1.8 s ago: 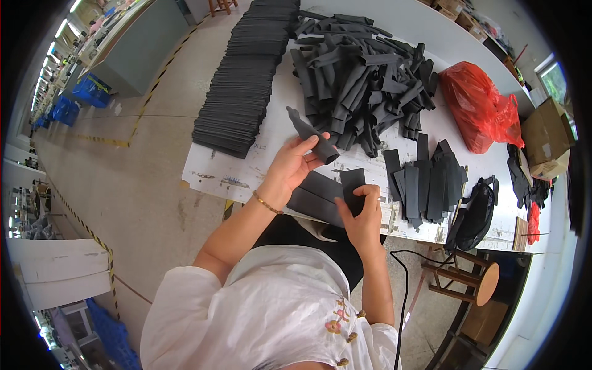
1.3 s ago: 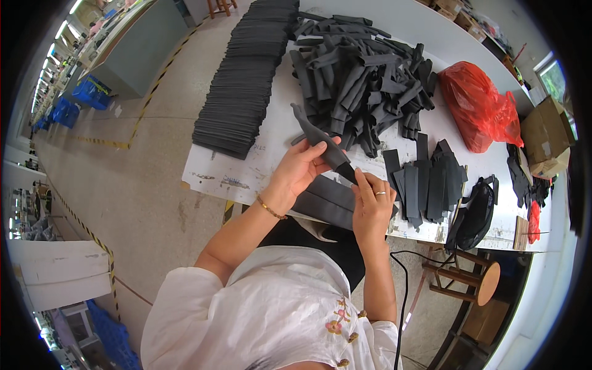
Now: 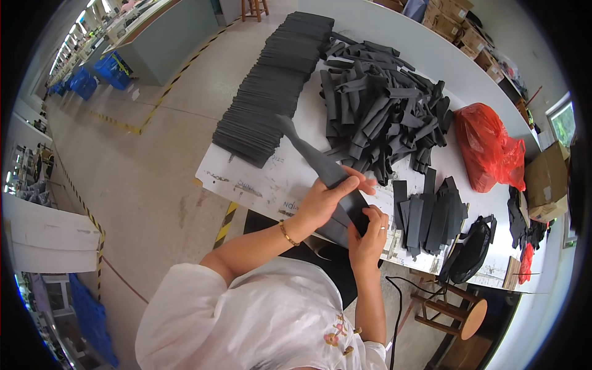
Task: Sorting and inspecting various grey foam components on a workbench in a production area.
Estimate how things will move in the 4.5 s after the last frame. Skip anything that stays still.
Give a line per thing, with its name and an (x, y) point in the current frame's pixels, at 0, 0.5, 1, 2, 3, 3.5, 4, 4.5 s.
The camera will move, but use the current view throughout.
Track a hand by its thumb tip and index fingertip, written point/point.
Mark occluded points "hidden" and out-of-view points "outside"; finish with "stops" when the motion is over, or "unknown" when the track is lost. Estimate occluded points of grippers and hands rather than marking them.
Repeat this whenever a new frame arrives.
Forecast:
grey fabric sleeve: (326, 169) (326, 165) (329, 168) (329, 172) (334, 195) (331, 192) (332, 190) (333, 200)
left hand: (356, 179)/(363, 177) (357, 185)/(372, 183) (347, 169)/(365, 165) (342, 168)/(359, 164) (336, 183)/(350, 176) (338, 180)/(352, 183) (334, 173)/(350, 172) (343, 187)/(355, 189)
right hand: (354, 220)/(366, 206) (348, 211)/(354, 203) (361, 215)/(365, 211) (367, 208)/(369, 212) (364, 215)/(361, 217) (360, 213)/(359, 217) (360, 215)/(363, 209) (364, 216)/(359, 218)

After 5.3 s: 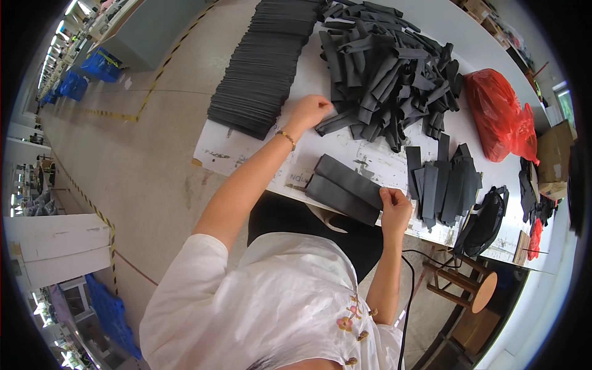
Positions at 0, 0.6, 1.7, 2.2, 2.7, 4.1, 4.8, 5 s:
grey fabric sleeve: (336, 123) (349, 123) (330, 126) (335, 124) (344, 127) (332, 134) (336, 139) (336, 141)
flat dark foam strip: hidden (432, 192) (432, 181) (433, 179) (393, 188) hidden hidden hidden
left hand: (329, 106)/(329, 105) (337, 126)/(337, 127) (338, 131)/(341, 122) (340, 127)/(345, 125) (350, 128)/(353, 127) (366, 150)/(381, 152) (361, 143)/(376, 139) (363, 147)/(378, 143)
right hand: (382, 189)/(383, 191) (345, 169)/(350, 160) (426, 182)/(435, 182) (430, 190)/(434, 188) (379, 194)/(393, 178) (359, 184)/(368, 176) (374, 185)/(379, 184) (374, 183)/(379, 182)

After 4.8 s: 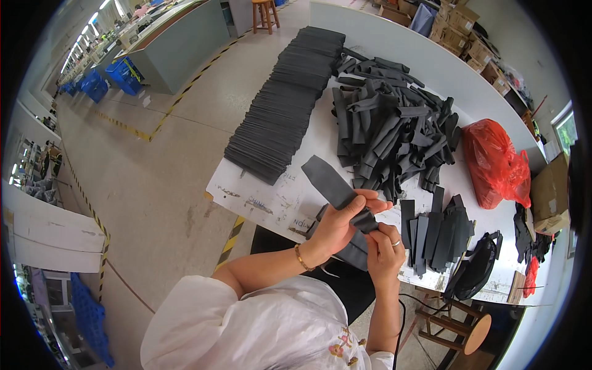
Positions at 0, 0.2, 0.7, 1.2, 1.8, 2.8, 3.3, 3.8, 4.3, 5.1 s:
grey fabric sleeve: (339, 191) (339, 194) (335, 187) (357, 206) (351, 230) stops
grey fabric sleeve: (340, 113) (340, 113) (340, 113) (340, 113) (340, 113) (328, 132) (325, 161) (345, 178) (351, 181) (346, 177)
flat dark foam strip: hidden hidden hidden hidden (421, 238) (416, 232) (421, 227) (376, 222) (379, 218) hidden
left hand: (360, 196)/(373, 193) (361, 200)/(375, 197) (342, 178)/(359, 170) (329, 174)/(341, 171) (332, 212)/(328, 205) (327, 134)/(329, 134) (327, 159)/(331, 159) (347, 177)/(355, 175) (353, 183)/(359, 176) (371, 194)/(377, 193)
right hand: (369, 234)/(374, 233) (369, 232)/(374, 231) (369, 221)/(372, 223) (389, 227)/(388, 231) (379, 240)/(379, 245) (410, 243)/(415, 241) (409, 235)/(420, 238) (373, 231)/(379, 218) (382, 227)/(385, 217) (359, 232)/(372, 220)

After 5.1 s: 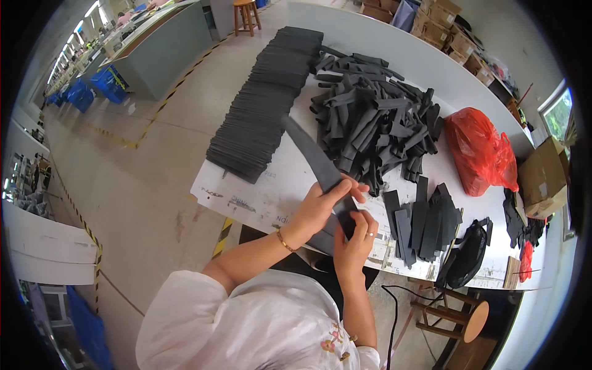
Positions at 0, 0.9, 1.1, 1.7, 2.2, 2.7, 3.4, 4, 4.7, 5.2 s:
grey fabric sleeve: (322, 168) (318, 180) (318, 175) (320, 183) (318, 183) (321, 183) (326, 187) (331, 219) (333, 224) (333, 224)
left hand: (349, 184)/(356, 183) (334, 174)/(343, 169) (335, 165)/(341, 167) (336, 179)/(351, 184) (338, 186)/(353, 190) (343, 186)/(357, 192) (332, 180)/(356, 177) (313, 194)/(314, 183) (306, 201)/(303, 190) (354, 119)/(351, 118)
right hand: (341, 223)/(353, 210) (347, 230)/(351, 226) (346, 236)/(350, 232) (345, 228)/(348, 228) (345, 224)/(349, 222) (347, 220)/(351, 219) (366, 211)/(362, 209) (360, 236)/(364, 242) (372, 250)/(379, 250) (395, 236)/(397, 237)

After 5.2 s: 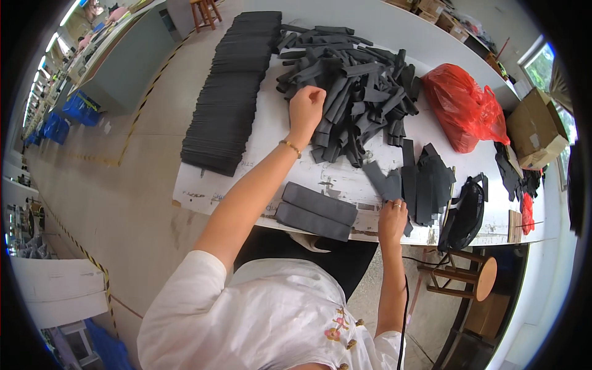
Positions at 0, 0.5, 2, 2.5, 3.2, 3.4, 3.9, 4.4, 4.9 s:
grey fabric sleeve: hidden (340, 111) (306, 151) (301, 163) (289, 159) (285, 158) (290, 152) (284, 160) (286, 157)
flat dark foam strip: (394, 189) (394, 194) (359, 198) (341, 208) hidden hidden hidden hidden hidden
left hand: (324, 94)/(321, 93) (339, 112)/(336, 113) (324, 161)/(322, 147) (326, 163)/(332, 162) (304, 153)/(319, 149) (314, 164)/(330, 162) (302, 145)/(316, 139) (304, 159)/(319, 155) (309, 160)/(325, 154)
right hand: (388, 206)/(391, 206) (397, 207)/(405, 208) (336, 190)/(347, 175) (334, 205)/(339, 193) (330, 207)/(333, 194) (321, 197)/(323, 190) (336, 201)/(339, 198) (326, 197)/(330, 193) (324, 193)/(326, 190)

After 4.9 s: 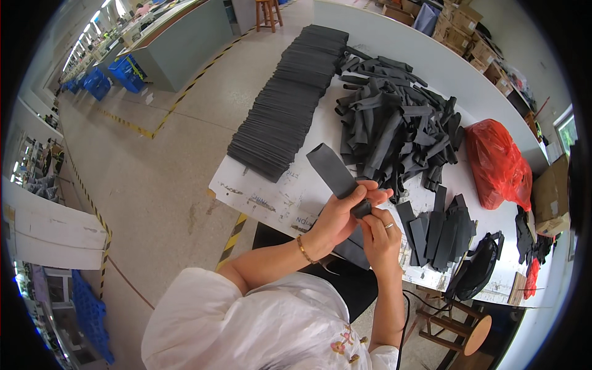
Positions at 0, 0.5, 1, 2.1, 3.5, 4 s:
grey fabric sleeve: (339, 179) (346, 191) (351, 195) (349, 190) (339, 243) (340, 243)
left hand: (359, 187)/(374, 184) (326, 170)/(328, 166) (334, 171)/(342, 166) (323, 163)/(329, 160) (321, 225)/(313, 219) (366, 145)/(359, 142)
right hand: (363, 220)/(367, 218) (371, 230)/(374, 228) (376, 231)/(379, 228) (380, 207)/(382, 199) (364, 253)/(368, 260) (414, 238)/(425, 232)

